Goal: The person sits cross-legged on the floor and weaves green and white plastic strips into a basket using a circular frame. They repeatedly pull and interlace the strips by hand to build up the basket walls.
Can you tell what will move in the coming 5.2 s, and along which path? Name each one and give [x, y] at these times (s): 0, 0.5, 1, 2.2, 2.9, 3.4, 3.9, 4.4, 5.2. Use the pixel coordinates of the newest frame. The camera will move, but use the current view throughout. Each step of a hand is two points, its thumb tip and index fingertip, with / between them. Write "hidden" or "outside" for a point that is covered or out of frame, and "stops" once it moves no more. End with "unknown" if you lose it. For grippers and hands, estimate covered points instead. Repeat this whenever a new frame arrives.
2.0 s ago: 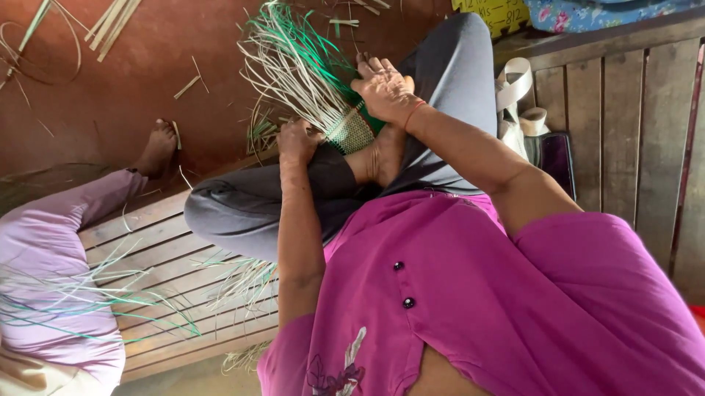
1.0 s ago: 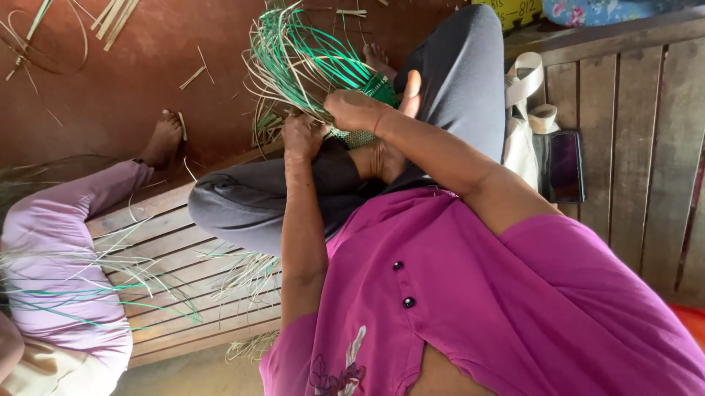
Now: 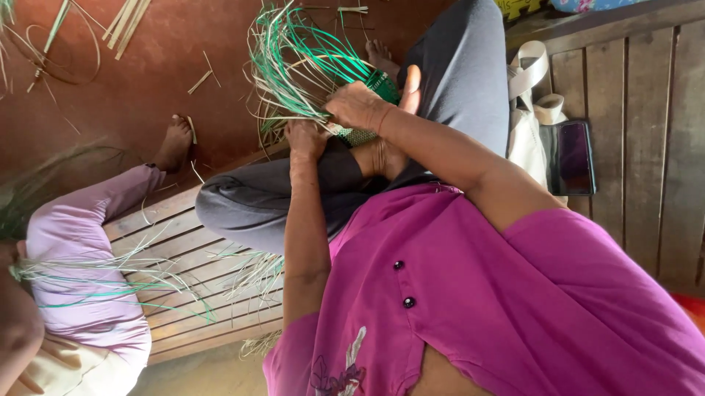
left hand: [335, 127]/[315, 124] [329, 126]/[314, 126] [329, 126]/[315, 122] [331, 125]/[318, 125] [336, 124]/[322, 127] [327, 127]/[319, 131] [336, 123]/[321, 129] [335, 122]/[325, 125] [338, 117]/[330, 117]
right hand: [326, 119]/[339, 116] [325, 124]/[335, 113] [324, 113]/[333, 101] [318, 114]/[333, 101] [323, 104]/[334, 93] [341, 121]/[348, 111] [333, 121]/[342, 104] [332, 119]/[339, 105] [338, 116]/[348, 108]

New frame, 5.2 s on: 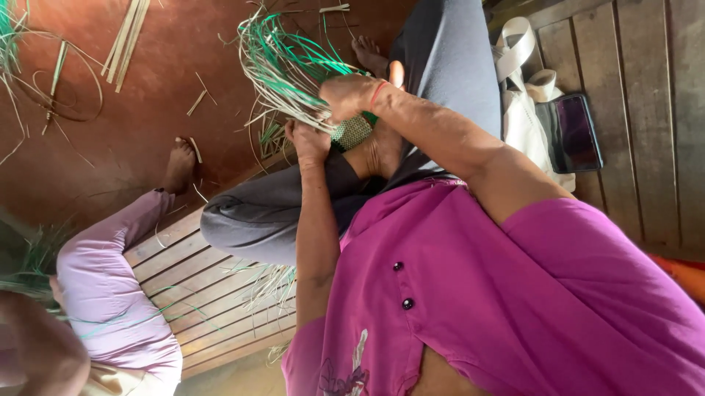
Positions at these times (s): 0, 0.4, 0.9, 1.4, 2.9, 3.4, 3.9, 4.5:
right hand: [327, 117]/[336, 107] [337, 125]/[336, 113] [327, 110]/[332, 93] [333, 97]/[327, 90] [322, 98]/[329, 104] [339, 110]/[337, 107] [345, 121]/[342, 114] [343, 115]/[338, 103]

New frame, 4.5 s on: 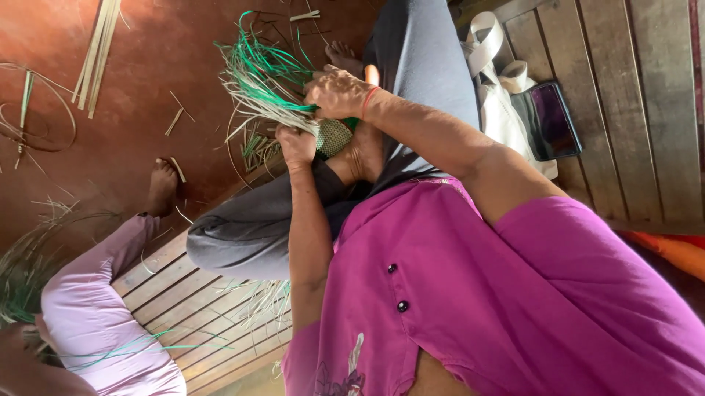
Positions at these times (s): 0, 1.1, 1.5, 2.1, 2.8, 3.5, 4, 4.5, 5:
left hand: [309, 116]/[305, 129] [305, 120]/[301, 130] [312, 111]/[310, 116] [315, 108]/[311, 117] [316, 104]/[305, 111] [313, 108]/[309, 110] [317, 110]/[312, 118] [315, 100]/[315, 110] [317, 106]/[315, 113]
right hand: [316, 118]/[311, 106] [321, 111]/[319, 105] [316, 97]/[318, 88] [316, 95]/[318, 78] [313, 92]/[314, 86] [317, 97]/[318, 83] [314, 91]/[312, 81] [321, 100]/[321, 93] [317, 78]/[317, 72]

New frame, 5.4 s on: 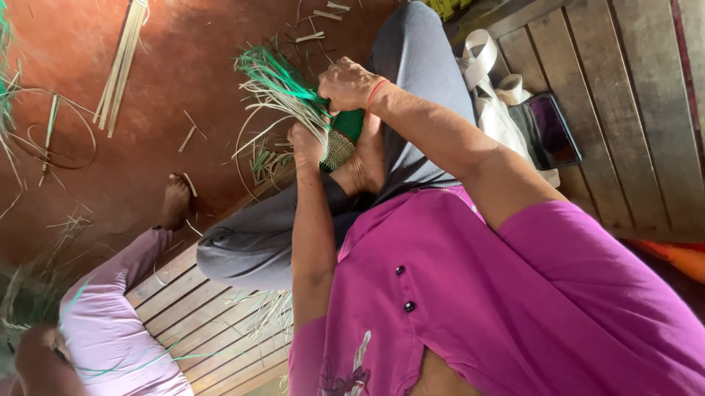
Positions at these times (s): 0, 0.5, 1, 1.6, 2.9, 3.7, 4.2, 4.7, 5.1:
right hand: [334, 113]/[335, 101] [330, 110]/[330, 104] [325, 89]/[322, 87] [330, 106]/[333, 92] [339, 117]/[344, 104] [335, 105]/[328, 98] [328, 83]/[324, 80] [334, 110]/[325, 100] [326, 84]/[324, 88]

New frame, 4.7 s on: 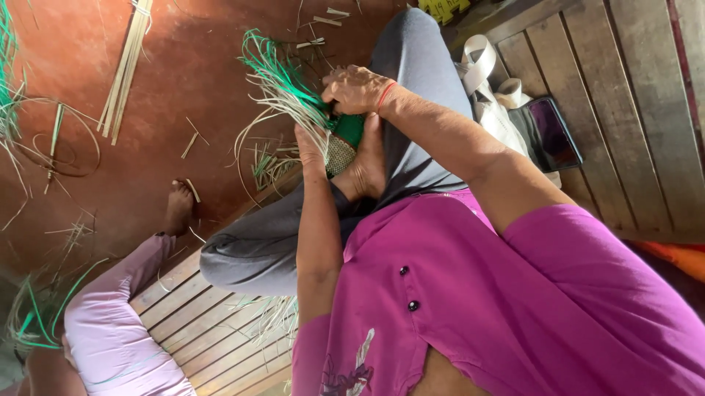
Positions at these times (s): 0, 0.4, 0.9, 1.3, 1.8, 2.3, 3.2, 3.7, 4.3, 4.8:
partly woven green and white basket: [337, 128] [341, 128] [339, 127] [342, 129] [338, 126] [338, 129] [337, 127] [337, 129] [326, 132] [311, 135]
left hand: [327, 128]/[321, 128] [319, 126]/[331, 131] [320, 126]/[325, 134] [322, 122]/[332, 128] [327, 121]/[316, 116] [322, 113]/[320, 115] [322, 114]/[321, 111] [323, 106]/[322, 108] [316, 103]/[315, 104] [286, 101]/[265, 98]
right hand: [333, 114]/[325, 104] [326, 88]/[324, 91] [340, 108]/[333, 100] [326, 82]/[334, 82] [338, 108]/[334, 100] [335, 99]/[331, 97] [329, 99]/[325, 92] [329, 111]/[328, 103] [271, 112]/[281, 100] [317, 139]/[308, 111]

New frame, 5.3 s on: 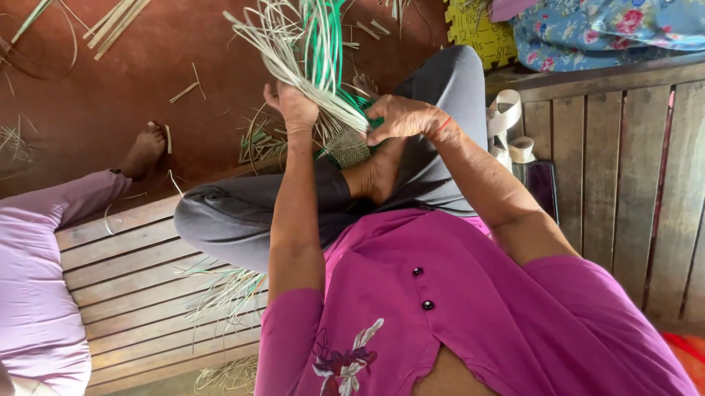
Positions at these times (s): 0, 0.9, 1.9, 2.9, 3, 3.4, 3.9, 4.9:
partly woven green and white basket: [344, 128] [355, 130] [376, 144] [356, 131] [355, 132] [354, 129] [363, 134] [365, 134]
single green plastic strip: hidden hidden hidden hidden hidden hidden [416, 21] [329, 56]
left hand: [315, 81]/[305, 71] [281, 56]/[267, 49] [381, 113]/[383, 104] [402, 143]/[396, 120] [401, 144]/[396, 120] [378, 131]/[379, 116] [364, 104]/[363, 102] [361, 102]/[359, 111]
right hand: [365, 143]/[373, 136] [435, 192]/[415, 182] [474, 194]/[477, 210] [355, 94]/[351, 91] [351, 93]/[347, 90] [382, 72]/[380, 65] [416, 33]/[423, 34] [346, 92]/[353, 101]

